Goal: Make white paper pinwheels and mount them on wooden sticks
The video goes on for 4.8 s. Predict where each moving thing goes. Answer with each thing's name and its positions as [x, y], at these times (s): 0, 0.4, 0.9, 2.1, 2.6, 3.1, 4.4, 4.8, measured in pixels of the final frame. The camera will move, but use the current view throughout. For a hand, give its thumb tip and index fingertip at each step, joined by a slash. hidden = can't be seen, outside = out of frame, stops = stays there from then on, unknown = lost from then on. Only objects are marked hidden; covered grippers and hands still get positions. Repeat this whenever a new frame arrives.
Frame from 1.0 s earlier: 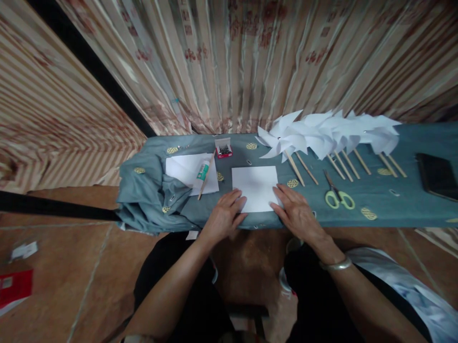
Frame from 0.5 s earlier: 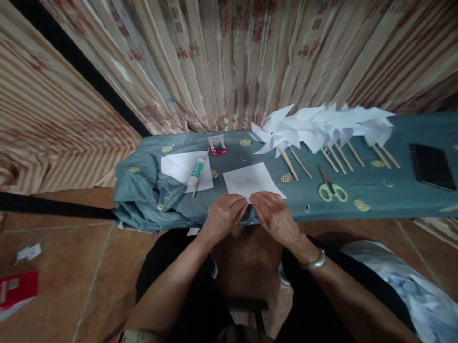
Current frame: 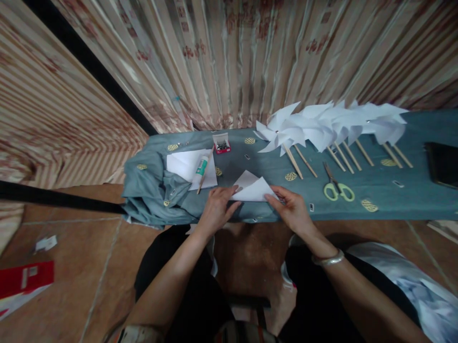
left hand: [239, 202]/[239, 186] [249, 221]/[252, 200] [251, 223]/[249, 199] [239, 225]/[241, 202] [228, 232]/[231, 207] [230, 230]/[232, 206] [237, 188]/[245, 172] [237, 185]/[242, 169]
right hand: [265, 196]/[262, 190] [258, 186]/[258, 178] [257, 185]/[254, 179] [282, 196]/[281, 182] [291, 192]/[281, 184] [283, 186]/[283, 186] [268, 198]/[269, 203] [269, 199]/[270, 203]

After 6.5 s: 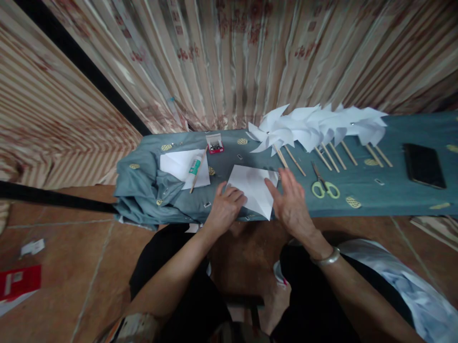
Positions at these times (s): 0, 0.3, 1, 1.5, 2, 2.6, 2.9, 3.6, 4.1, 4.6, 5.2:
white square paper sheet: [253, 188] [254, 197] [250, 190] stops
left hand: [244, 202]/[247, 201] [240, 210]/[246, 206] [239, 203]/[237, 186] [235, 199]/[233, 183] [248, 208]/[250, 191] [253, 218]/[253, 197] [252, 220]/[253, 198] [249, 217]/[253, 198] [242, 218]/[250, 200] [216, 231]/[224, 210] [216, 230]/[224, 209]
right hand: [273, 197]/[265, 180] [272, 208]/[260, 204] [262, 190]/[261, 188] [256, 183]/[257, 185] [255, 181]/[256, 183] [254, 181]/[257, 183] [254, 180]/[256, 182] [278, 188]/[284, 170] [265, 204]/[253, 196] [266, 204]/[256, 197] [278, 190]/[274, 181]

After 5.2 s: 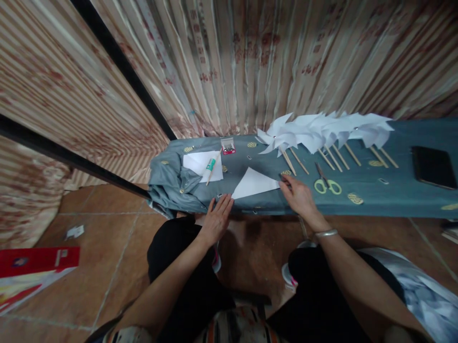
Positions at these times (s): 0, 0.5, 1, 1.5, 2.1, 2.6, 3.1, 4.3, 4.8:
white square paper sheet: [254, 184] [256, 182] [257, 158] [259, 170] [270, 179] [271, 175] [279, 185] [256, 154] [238, 144]
green-handled scissors: [325, 181] [325, 181] [325, 181] [325, 181] [325, 181] [325, 181] hidden [321, 173] [285, 179]
left hand: [227, 217]/[234, 200] [224, 219]/[233, 201] [247, 180]/[244, 175] [242, 172]/[246, 173] [254, 185]/[256, 177] [251, 171]/[255, 175] [262, 187]/[255, 193] [243, 162]/[241, 167] [228, 156]/[227, 159]
right hand: [281, 184]/[279, 178] [278, 180]/[279, 178] [276, 172]/[278, 171] [276, 181]/[276, 180] [285, 172]/[285, 176] [288, 170]/[288, 172] [298, 167]/[295, 168] [319, 175]/[320, 173] [293, 178]/[281, 178]

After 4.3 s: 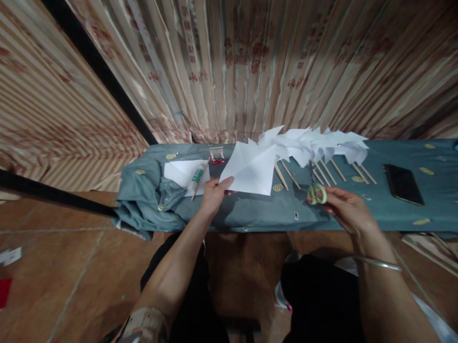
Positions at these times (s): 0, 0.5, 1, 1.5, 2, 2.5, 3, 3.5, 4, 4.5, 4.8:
white square paper sheet: [250, 169] [230, 157] [233, 162] [241, 167] [245, 170] [245, 169] [245, 169] [246, 169] [252, 176] [251, 175] [255, 179]
green-handled scissors: [316, 191] [283, 199] [268, 214] [267, 213] [266, 213] [266, 214] [266, 214] [265, 213] [268, 212] stops
left hand: [236, 177]/[233, 182] [219, 170]/[217, 172] [220, 173]/[218, 177] [224, 175]/[223, 180] [227, 177]/[226, 182] [227, 177]/[226, 182] [227, 177]/[226, 182] [228, 178]/[227, 183] [234, 183]/[232, 186] [234, 182]/[232, 185] [238, 184]/[235, 190]
right hand: [314, 193]/[314, 191] [292, 199]/[278, 197] [269, 218]/[255, 210] [266, 217]/[255, 211] [265, 218]/[254, 212] [265, 220]/[255, 212] [263, 221]/[255, 212] [262, 222]/[254, 212] [264, 218]/[256, 212] stops

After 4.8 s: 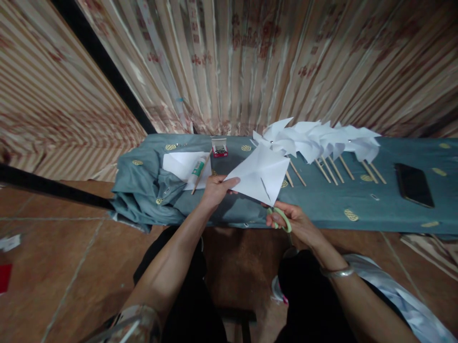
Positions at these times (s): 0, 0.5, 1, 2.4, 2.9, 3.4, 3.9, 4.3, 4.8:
white square paper sheet: [260, 174] [263, 174] [264, 175] [246, 166] [271, 206] [283, 177] [258, 169] [242, 163] [243, 157]
green-handled scissors: [274, 209] [276, 208] [277, 209] [303, 217] [305, 193] [311, 182] [290, 175] [275, 188] [256, 212]
left hand: [242, 179]/[238, 184] [245, 180]/[239, 185] [245, 181]/[241, 187] [228, 173]/[226, 177] [255, 199]/[251, 203] [260, 184]/[258, 177] [263, 185]/[256, 179] [246, 176]/[238, 170] [245, 172]/[239, 169]
right hand: [269, 215]/[260, 209] [272, 216]/[265, 212] [271, 216]/[264, 213] [300, 223]/[284, 214] [292, 201]/[297, 185] [291, 187]/[299, 179] [273, 179]/[278, 173] [263, 192]/[262, 187] [250, 215]/[243, 214]

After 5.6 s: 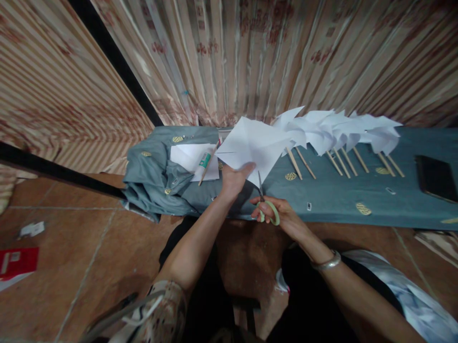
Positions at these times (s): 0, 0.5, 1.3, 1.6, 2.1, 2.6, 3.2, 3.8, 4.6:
white square paper sheet: [252, 150] [252, 150] [251, 150] [251, 150] [257, 156] [258, 156] [262, 159] stops
left hand: [255, 164]/[249, 160] [255, 164]/[249, 160] [253, 164]/[247, 160] [250, 161]/[246, 159] [255, 167]/[251, 163] [255, 168]/[251, 164] [257, 172]/[254, 169] stops
right hand: [257, 204]/[251, 205] [257, 204]/[252, 205] [254, 209]/[253, 206] [255, 208]/[254, 205] [260, 203]/[257, 205] [258, 206]/[256, 203] [259, 204]/[260, 205] [259, 203]/[262, 201] [258, 204]/[259, 198]

